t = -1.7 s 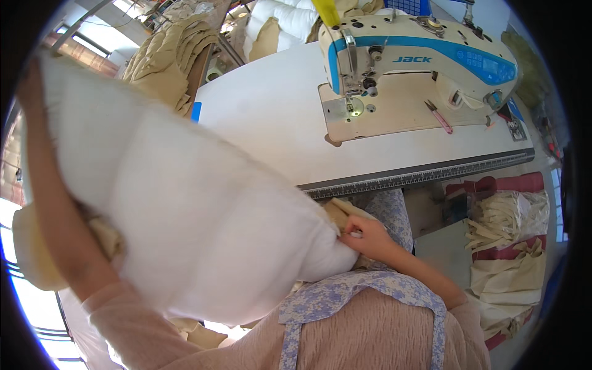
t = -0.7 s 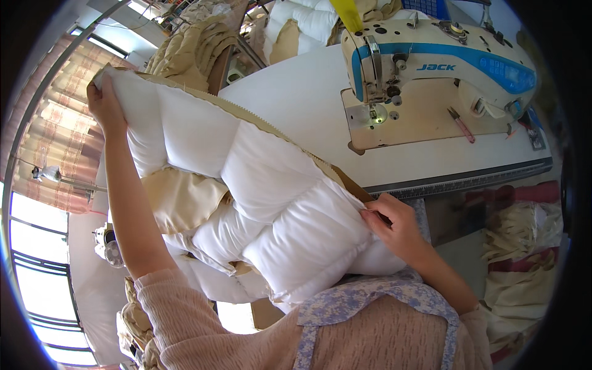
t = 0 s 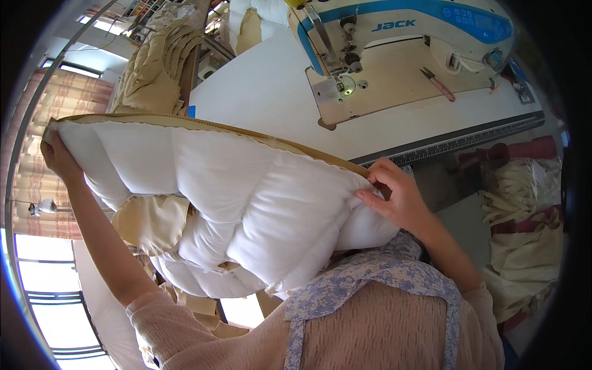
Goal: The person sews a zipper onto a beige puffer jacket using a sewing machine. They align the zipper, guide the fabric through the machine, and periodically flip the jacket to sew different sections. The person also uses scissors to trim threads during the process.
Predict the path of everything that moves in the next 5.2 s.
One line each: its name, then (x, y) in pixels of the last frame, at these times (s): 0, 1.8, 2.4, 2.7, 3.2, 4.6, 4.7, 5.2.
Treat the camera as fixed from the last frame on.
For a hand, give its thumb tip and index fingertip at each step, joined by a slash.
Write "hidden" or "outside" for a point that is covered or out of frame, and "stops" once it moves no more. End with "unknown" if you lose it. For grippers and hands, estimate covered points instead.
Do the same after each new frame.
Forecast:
beige puffer jacket with white padding: (227, 199) (234, 169) (262, 184) (262, 182) (262, 178) (270, 190) stops
left hand: (54, 131)/(56, 129) (212, 55)/(209, 51) (313, 123)/(313, 115) (313, 127)/(312, 115) (314, 130)/(313, 116) (350, 137)/(348, 131) (350, 136)/(349, 130) (352, 139)/(351, 121)
right hand: (359, 194)/(372, 188) (333, 142)/(347, 91) (366, 168)/(372, 157) (345, 138)/(338, 125) (335, 132)/(330, 121) (364, 140)/(370, 135) (360, 134)/(364, 127) (357, 121)/(361, 124)

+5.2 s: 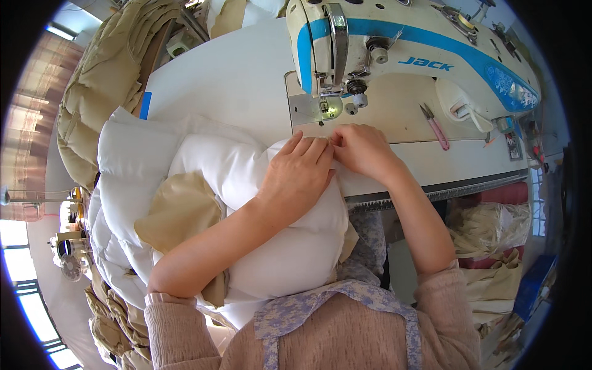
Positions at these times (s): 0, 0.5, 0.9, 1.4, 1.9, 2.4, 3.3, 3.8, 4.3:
beige puffer jacket with white padding: (227, 213) (225, 205) (223, 191) (225, 188) (222, 189) (222, 188) (239, 217) (239, 199) (232, 194)
left hand: (326, 173)/(330, 152) (316, 158)/(326, 144) (317, 142)/(323, 126) (316, 138)/(323, 122) (316, 137)/(324, 123) (309, 128)/(319, 119) (273, 136)/(274, 128) (317, 184)/(328, 176) (318, 182)/(330, 172)
right hand: (335, 148)/(338, 151) (341, 141)/(333, 134) (351, 130)/(334, 119) (351, 128)/(335, 116) (351, 130)/(336, 118) (339, 203)/(333, 213) (317, 197)/(310, 178) (329, 235)/(323, 228) (334, 238)/(328, 229)

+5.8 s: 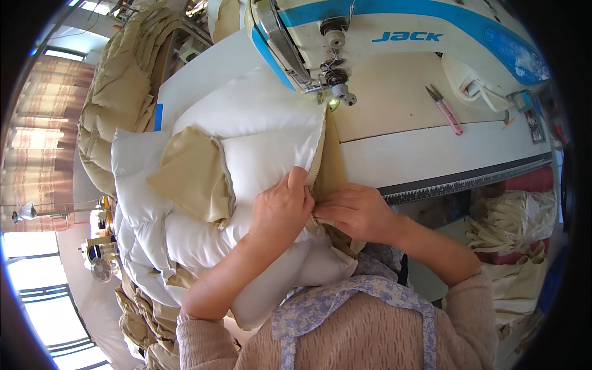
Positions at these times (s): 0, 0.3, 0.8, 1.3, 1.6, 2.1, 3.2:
beige puffer jacket with white padding: (236, 190) (234, 189) (237, 189) (234, 173) (234, 185) (235, 189) (231, 177)
left hand: (303, 183)/(296, 179) (305, 171)/(310, 163) (329, 181)/(334, 173) (325, 131)/(326, 122) (313, 194)/(306, 182) (319, 192)/(329, 184) (325, 131)/(326, 126)
right hand: (331, 219)/(324, 215) (325, 236)/(317, 233) (334, 247)/(322, 240) (324, 195)/(315, 190) (321, 240)/(309, 238) (332, 244)/(322, 240) (336, 184)/(321, 180)

